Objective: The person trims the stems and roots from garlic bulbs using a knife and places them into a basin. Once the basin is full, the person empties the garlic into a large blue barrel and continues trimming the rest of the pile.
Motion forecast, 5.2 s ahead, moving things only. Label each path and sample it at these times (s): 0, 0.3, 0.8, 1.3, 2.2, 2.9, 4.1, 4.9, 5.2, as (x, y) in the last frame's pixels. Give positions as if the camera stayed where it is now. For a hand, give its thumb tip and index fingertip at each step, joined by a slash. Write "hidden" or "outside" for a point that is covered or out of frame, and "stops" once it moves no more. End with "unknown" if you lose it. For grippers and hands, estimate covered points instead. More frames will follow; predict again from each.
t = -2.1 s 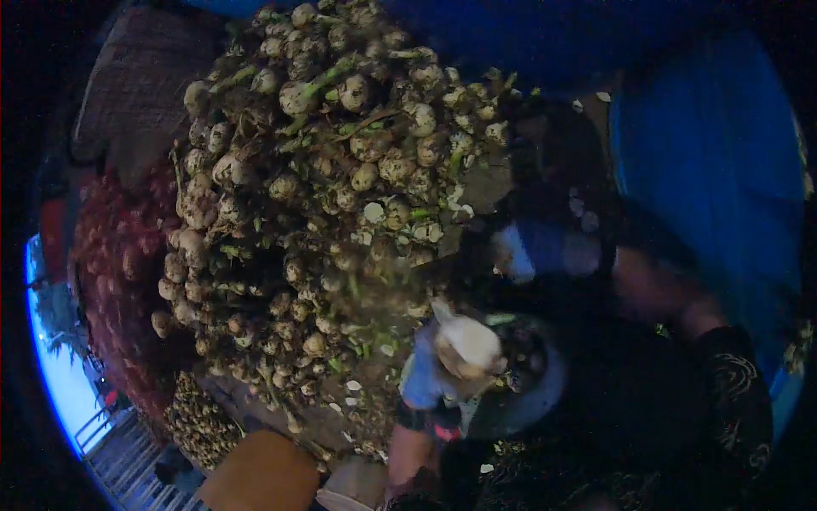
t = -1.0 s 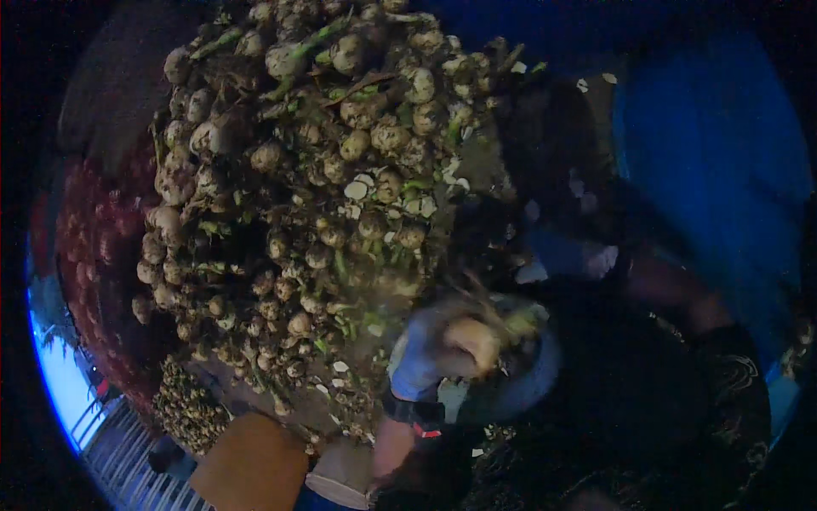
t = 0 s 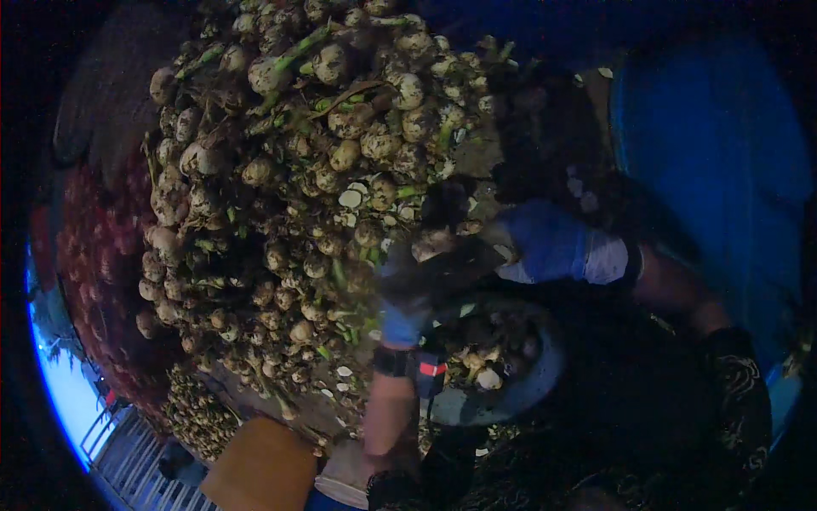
broad-bladed knife: (440, 272) (433, 298) (483, 220) (496, 180) (455, 225) (437, 307) (494, 181) (466, 198) (457, 203)
garlic bulb: (433, 247) (437, 265) (446, 279) (461, 289) hidden hidden hidden hidden hidden
garlic bulb: (366, 234) (366, 234) (366, 234) (366, 234) hidden (432, 268) (442, 270) (475, 342) hidden
left hand: (436, 262)/(431, 240) (440, 271)/(429, 251) (436, 281)/(447, 260) (461, 288)/(448, 266) (386, 242)/(366, 236) (446, 295)/(437, 269) (434, 272)/(453, 255) (459, 317)/(457, 296) (401, 194)/(381, 194)
right hand: (508, 269)/(507, 242) (505, 285)/(504, 259) (534, 233)/(534, 215) (507, 243)/(505, 202) (501, 247)/(501, 246) (480, 285)/(500, 264) (529, 238)/(529, 217) (534, 281)/(522, 263) (505, 250)/(506, 232)

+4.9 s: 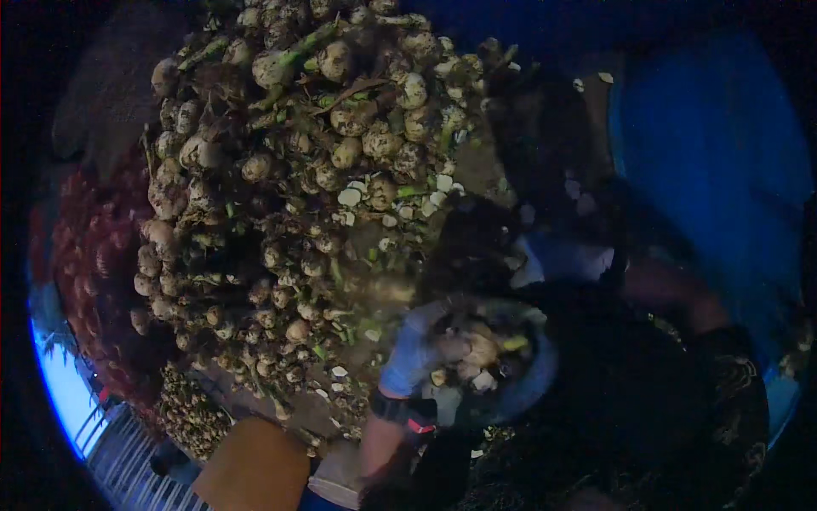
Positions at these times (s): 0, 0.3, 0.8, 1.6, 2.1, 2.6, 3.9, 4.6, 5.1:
broad-bladed knife: (466, 196) (457, 201) (432, 265) (451, 233) (444, 188) hidden (426, 319) (451, 198) (450, 235)
garlic bulb with green stem: (382, 192) (379, 191) (396, 226) (458, 330) (404, 282) (440, 332) hidden hidden hidden
garlic bulb with green stem: hidden hidden hidden hidden hidden hidden (430, 280) (398, 281) (427, 310)
left hand: (458, 320)/(456, 297) (399, 190)/(378, 190) (404, 238)/(396, 222) (440, 317)/(456, 292) (363, 292)/(388, 251) (415, 332)/(432, 286) (443, 307)/(435, 278) (373, 285)/(405, 252) (444, 303)/(431, 284)
right hand: (534, 282)/(522, 264) (505, 250)/(506, 231) (494, 262)/(492, 236) (508, 254)/(498, 227) (480, 266)/(472, 247) (526, 272)/(527, 247) (483, 300)/(494, 280) (511, 258)/(489, 216) (500, 253)/(484, 237)

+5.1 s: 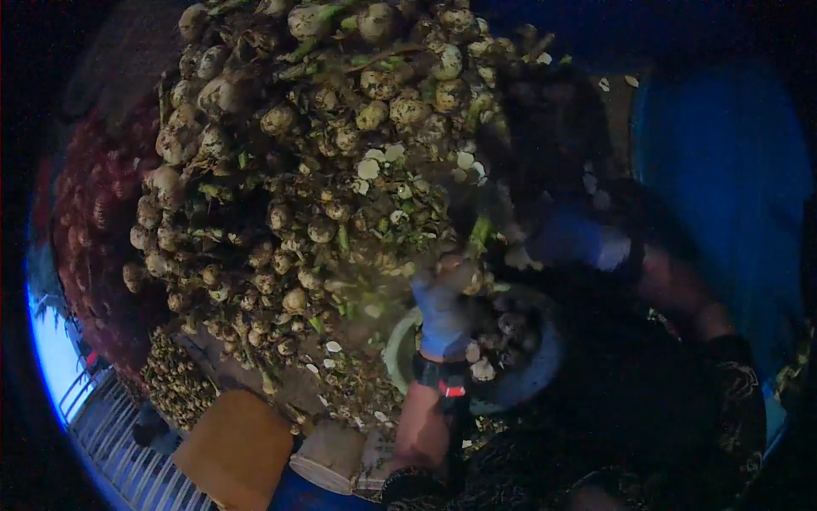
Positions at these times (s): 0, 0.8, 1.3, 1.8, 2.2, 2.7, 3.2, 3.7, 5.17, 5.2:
broad-bladed knife: (488, 204) (472, 247) (457, 285) (513, 171) (526, 158) (501, 208) (493, 214) (444, 284) (493, 187) (492, 183)
garlic bulb: (322, 230) (408, 219) (464, 243) (454, 230) (489, 266) (522, 346) hidden hidden hidden hidden
garlic bulb: (338, 208) (338, 208) (338, 208) (338, 208) (338, 208) (338, 208) (382, 199) (458, 234) hidden hidden
left hand: (480, 270)/(467, 248) (424, 226)/(395, 197) (483, 283)/(467, 245) (408, 236)/(458, 218) (479, 248)/(486, 230) (486, 299)/(478, 257) (394, 197)/(376, 181) (466, 265)/(457, 232) (394, 240)/(370, 223) (370, 229)/(338, 217)
right hand: (535, 232)/(522, 213) (543, 230)/(549, 214) (524, 275)/(534, 253) (545, 231)/(544, 190) (548, 212)/(554, 206) (536, 255)/(532, 234) (527, 246)/(532, 222) (510, 259)/(528, 243) (535, 224)/(544, 206) (524, 210)/(541, 188)

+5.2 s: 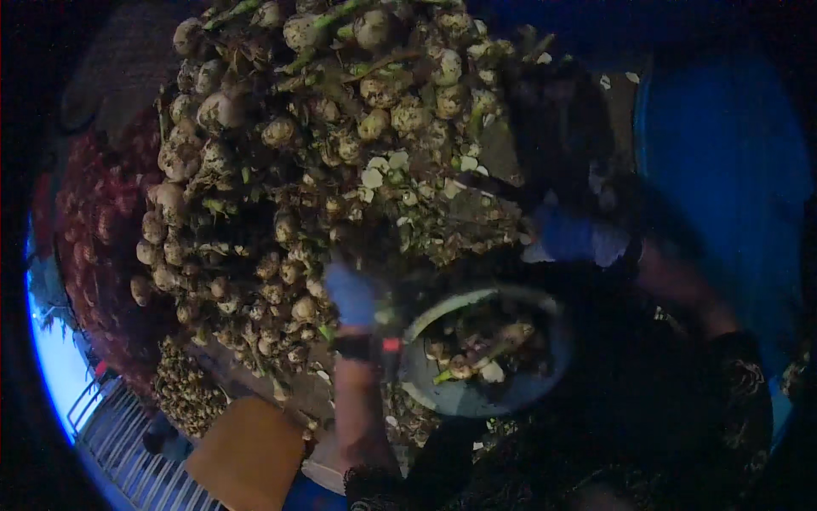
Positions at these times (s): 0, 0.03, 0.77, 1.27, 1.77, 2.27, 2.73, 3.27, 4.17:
broad-bladed knife: (485, 195) (484, 191) (440, 293) (512, 191) (482, 248) (503, 209) (513, 192) (498, 197) (478, 184)
garlic bulb: hidden hidden (439, 253) (474, 301) (426, 250) (504, 339) hidden hidden hidden
small garlic bulbs: hidden hidden hidden hidden hidden hidden hidden (415, 250) (217, 444)
left hand: (391, 255)/(365, 239) (366, 245)/(334, 235) (457, 284)/(451, 253) (444, 275)/(462, 265) (435, 242)/(440, 230) (435, 300)/(426, 268) (371, 233)/(359, 221) (422, 256)/(403, 231) (213, 441)/(219, 418)
right hand: (529, 230)/(538, 210) (517, 217)/(534, 193) (504, 270)/(510, 247) (553, 228)/(547, 221) (521, 284)/(521, 264) (536, 256)/(529, 229) (545, 246)/(545, 213) (527, 255)/(530, 216) (529, 248)/(532, 234)

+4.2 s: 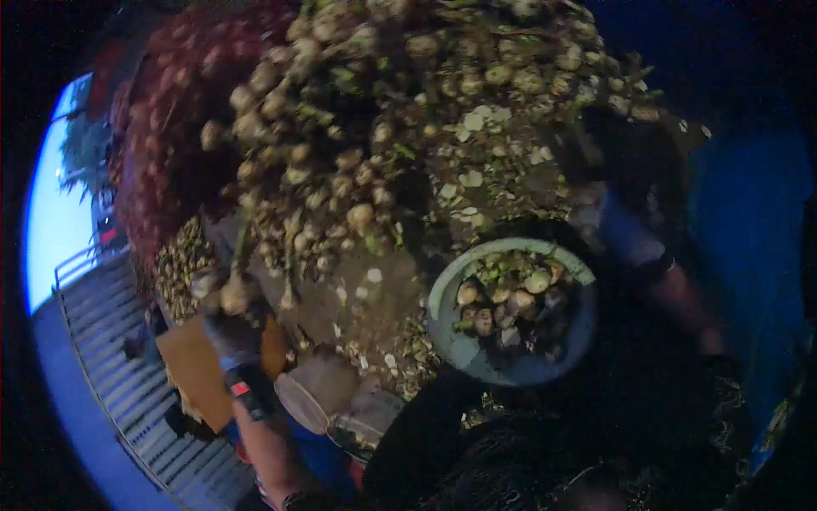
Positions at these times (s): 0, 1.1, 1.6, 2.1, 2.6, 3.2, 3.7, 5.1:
broad-bladed knife: (562, 160) hidden (496, 145) (448, 182) (396, 274) (470, 157) (413, 151) (451, 153)
small garlic bulbs: (223, 291) (316, 471) hidden hidden hidden hidden hidden hidden
large garlic bulb: (361, 216) (361, 216) (361, 216) (378, 210) (409, 243) (393, 248) (380, 230) hidden
garlic bulb: hidden hidden (390, 194) (390, 194) (390, 194) (390, 194) (390, 194) (410, 216)
left hand: (221, 286)/(240, 267) (312, 462)/(311, 460) (374, 249)/(350, 239) (395, 209)/(376, 197) (414, 252)/(426, 231) (377, 248)/(407, 235) (387, 241)/(389, 219) (428, 218)/(407, 196)
right hand: (586, 227)/(591, 217) (712, 142)/(710, 121) (533, 189)/(532, 171) (471, 193)/(462, 181) (440, 246)/(446, 232) (493, 191)/(492, 176) (436, 224)/(443, 211) (477, 198)/(483, 191)

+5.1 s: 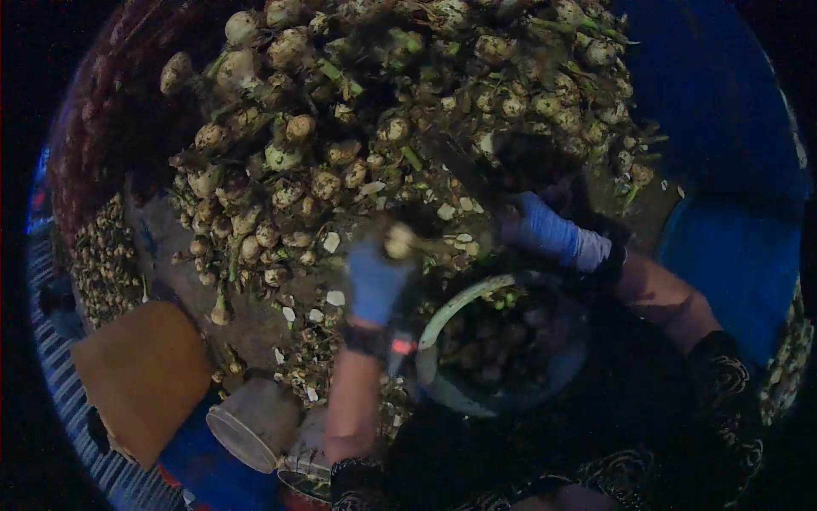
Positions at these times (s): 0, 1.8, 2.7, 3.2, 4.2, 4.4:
broad-bladed knife: (462, 172) (436, 323) (451, 196) (451, 251) (411, 329) (416, 337)
garlic bulb: (398, 240) (432, 290) (425, 282) (410, 314) hidden hidden
left hand: (413, 244)/(388, 214) (461, 319)/(444, 273) (413, 280)/(414, 256) (417, 312)/(420, 275) (429, 286)/(432, 270) (426, 306)/(419, 278)
right hand: (489, 230)/(491, 222) (500, 289)/(493, 274) (472, 277)/(467, 250) (477, 298)/(478, 291) (470, 303)/(470, 282) (471, 309)/(476, 287)

